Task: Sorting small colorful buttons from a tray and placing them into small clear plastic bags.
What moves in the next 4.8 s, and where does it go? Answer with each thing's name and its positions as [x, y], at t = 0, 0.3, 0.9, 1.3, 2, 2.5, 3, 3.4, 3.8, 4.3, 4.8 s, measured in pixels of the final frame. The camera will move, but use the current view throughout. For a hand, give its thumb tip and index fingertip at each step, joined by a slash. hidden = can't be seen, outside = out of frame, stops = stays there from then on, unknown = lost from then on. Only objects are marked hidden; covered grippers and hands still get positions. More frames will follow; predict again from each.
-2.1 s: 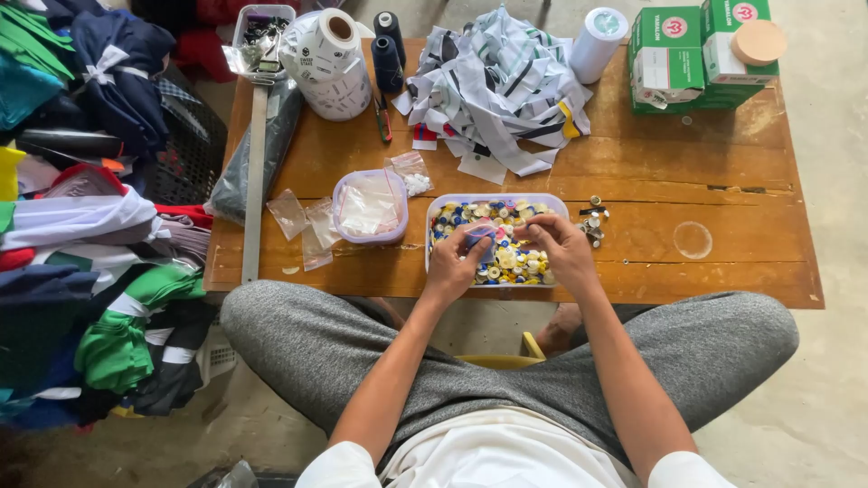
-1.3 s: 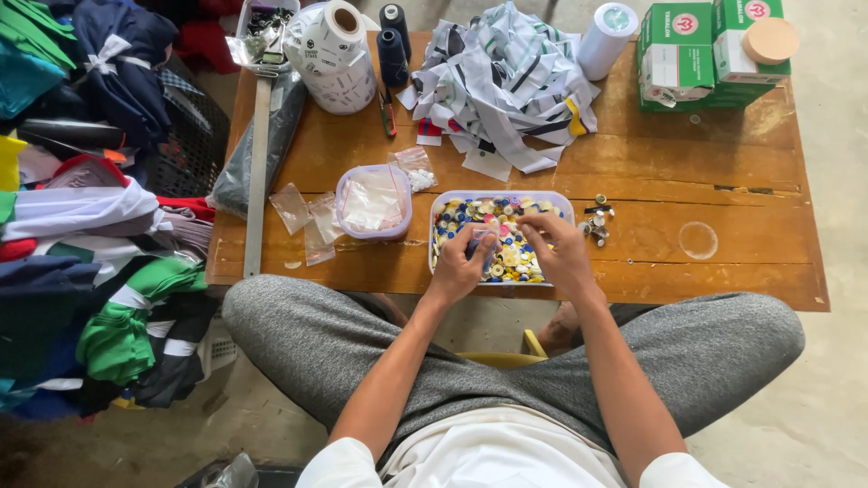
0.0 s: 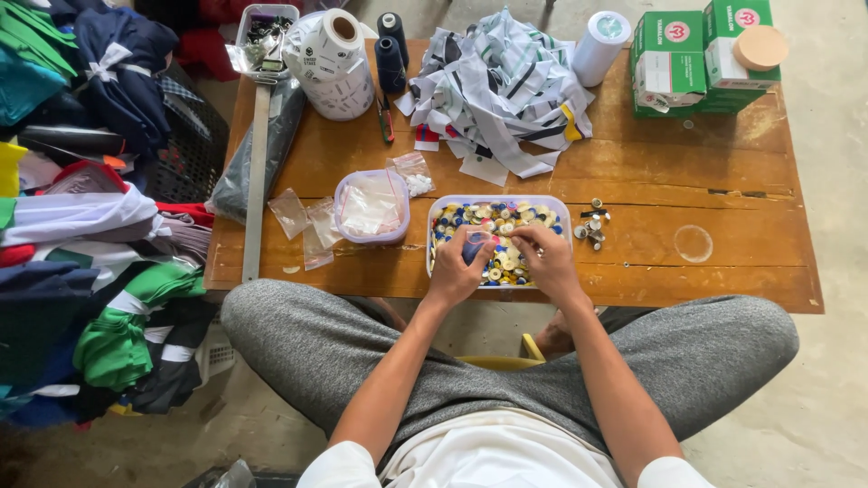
left hand: [496, 243]/[488, 239] [500, 244]/[491, 240] [498, 241]/[489, 238] [499, 243]/[490, 240] [499, 244]/[490, 240] [499, 240]/[490, 237] [509, 255]/[499, 241] [496, 251]/[478, 215] [500, 250]/[484, 229] [488, 238]/[478, 226] [494, 245]/[475, 237]
right hand: [511, 239]/[509, 234] [525, 234]/[522, 223] [505, 255]/[498, 246] [508, 258]/[507, 256] [512, 246]/[508, 240] [511, 236]/[511, 225] [502, 234]/[496, 226] [508, 262]/[505, 239] [508, 251]/[504, 240] [533, 238]/[523, 215] [529, 231]/[520, 212]

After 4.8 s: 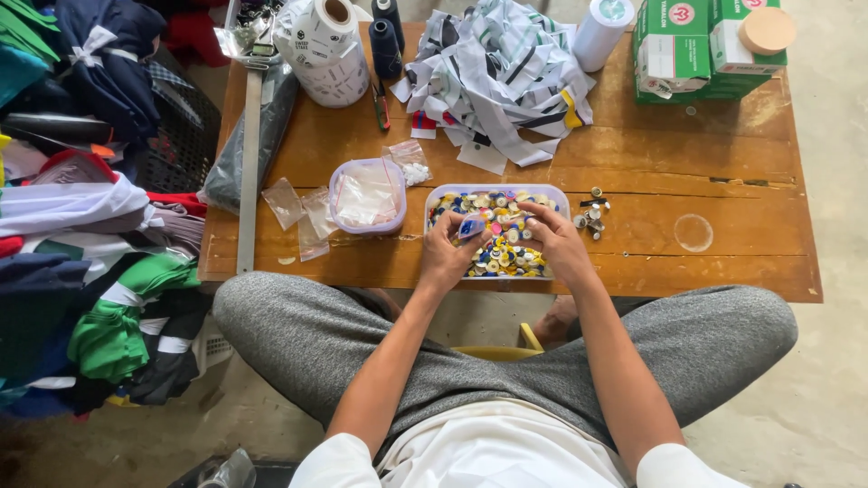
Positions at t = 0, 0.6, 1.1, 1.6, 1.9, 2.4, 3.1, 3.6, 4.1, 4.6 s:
left hand: [492, 235]/[473, 226] [498, 238]/[486, 219] [487, 228]/[486, 215] [486, 227]/[476, 209] [485, 226]/[476, 208] [485, 226]/[477, 209] [486, 226]/[478, 209] [487, 227]/[479, 209] [498, 230]/[489, 224] [503, 233]/[491, 229]
right hand: [527, 220]/[519, 201] [516, 227]/[512, 215] [526, 223]/[517, 210] [510, 235]/[510, 213] [522, 222]/[513, 211] [525, 223]/[515, 209] [517, 226]/[515, 212] [514, 226]/[518, 217] [512, 216]/[504, 202] [503, 216]/[493, 211]

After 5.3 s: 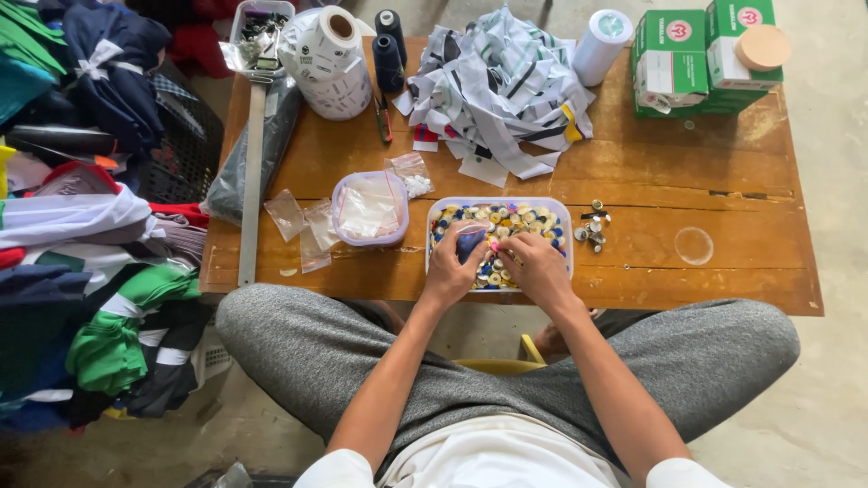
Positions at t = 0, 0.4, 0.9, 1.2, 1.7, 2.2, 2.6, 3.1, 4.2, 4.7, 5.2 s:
small clear plastic bag of blue buttons: [469, 243] [475, 243] [472, 237] [481, 247] [485, 250] stops
left hand: [491, 241]/[483, 223] [500, 244]/[490, 226] [488, 238]/[486, 228] [504, 250]/[493, 237] [508, 253]/[498, 241] [503, 263]/[499, 238] [512, 263]/[504, 236] [508, 263]/[504, 244] [510, 263]/[506, 255] [514, 264]/[508, 249] [512, 253]/[501, 243]
right hand: [503, 254]/[501, 247] [500, 253]/[496, 244] [510, 246]/[504, 234] [507, 235]/[498, 230] [498, 248]/[486, 239] [506, 246]/[493, 239] [511, 247]/[500, 240] [520, 252]/[505, 239] [512, 255]/[496, 237] [512, 253]/[497, 236] [516, 238]/[509, 214]

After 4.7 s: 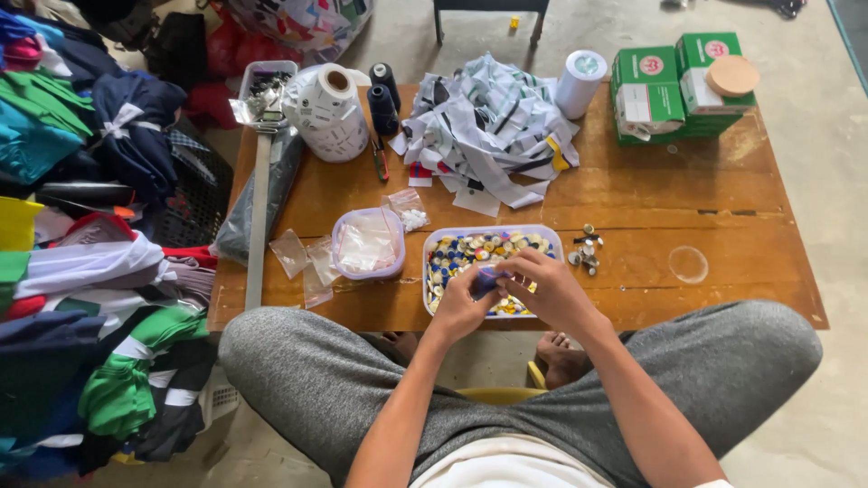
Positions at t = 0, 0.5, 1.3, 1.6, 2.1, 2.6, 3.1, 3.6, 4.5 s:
small clear plastic bag of blue buttons: [486, 281] [481, 279] [463, 273] stops
left hand: [507, 292]/[501, 278] [504, 281]/[494, 272] [484, 263]/[470, 269] [485, 264]/[473, 264] stops
right hand: [504, 281]/[488, 265] [507, 267]/[499, 244] [490, 275]/[487, 258] [507, 259]/[498, 239] [509, 256]/[498, 235] [501, 263]/[499, 249] [506, 262]/[494, 251] [512, 252]/[496, 239] [500, 266]/[495, 249]

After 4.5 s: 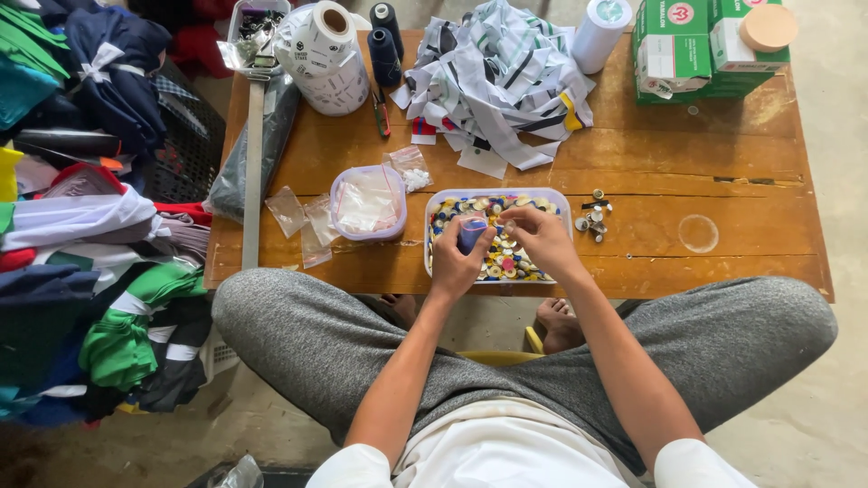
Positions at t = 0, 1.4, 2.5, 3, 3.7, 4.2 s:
small clear plastic bag of blue buttons: [472, 233] [463, 232] [459, 231] [463, 232] [489, 245] [467, 226]
left hand: [494, 225]/[480, 221] [480, 217]/[471, 230] [479, 222]/[469, 224] [484, 223]/[472, 224] [514, 245]/[503, 235] [490, 231]/[475, 208]
right hand: [505, 228]/[500, 211] [484, 245]/[473, 228] [521, 206]/[505, 196] [499, 226]/[499, 213] [502, 224]/[497, 215] [503, 219]/[496, 209]

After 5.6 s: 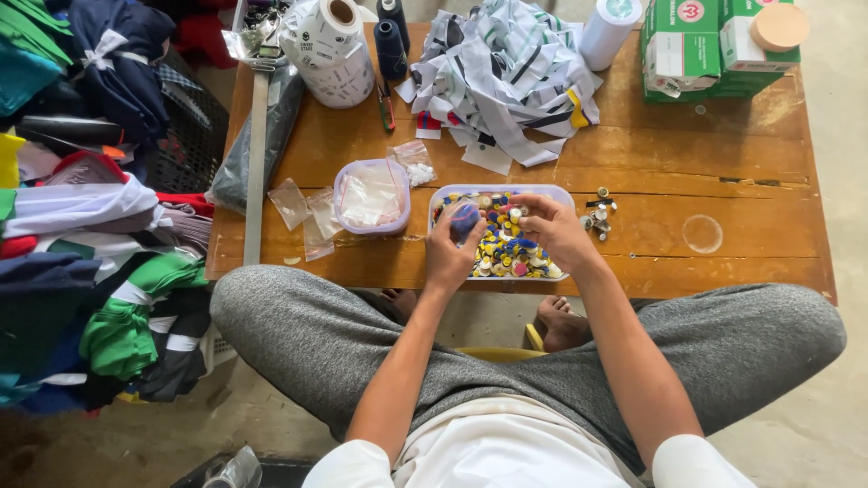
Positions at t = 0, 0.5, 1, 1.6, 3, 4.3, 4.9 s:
small clear plastic bag of blue buttons: [464, 220] [473, 224] [471, 225] [486, 234] [478, 228] [487, 236] [494, 232]
left hand: [486, 221]/[476, 207] [495, 225]/[479, 214] [493, 221]/[478, 201] [512, 236]/[500, 224] [500, 228]/[493, 217] [507, 247]/[497, 237] [513, 252]/[503, 234]
right hand: [518, 222]/[509, 196] [512, 212]/[507, 201] [513, 217]/[508, 210] [506, 214]/[502, 203] [519, 220]/[512, 212] [501, 238]/[490, 225] [506, 229]/[495, 217]

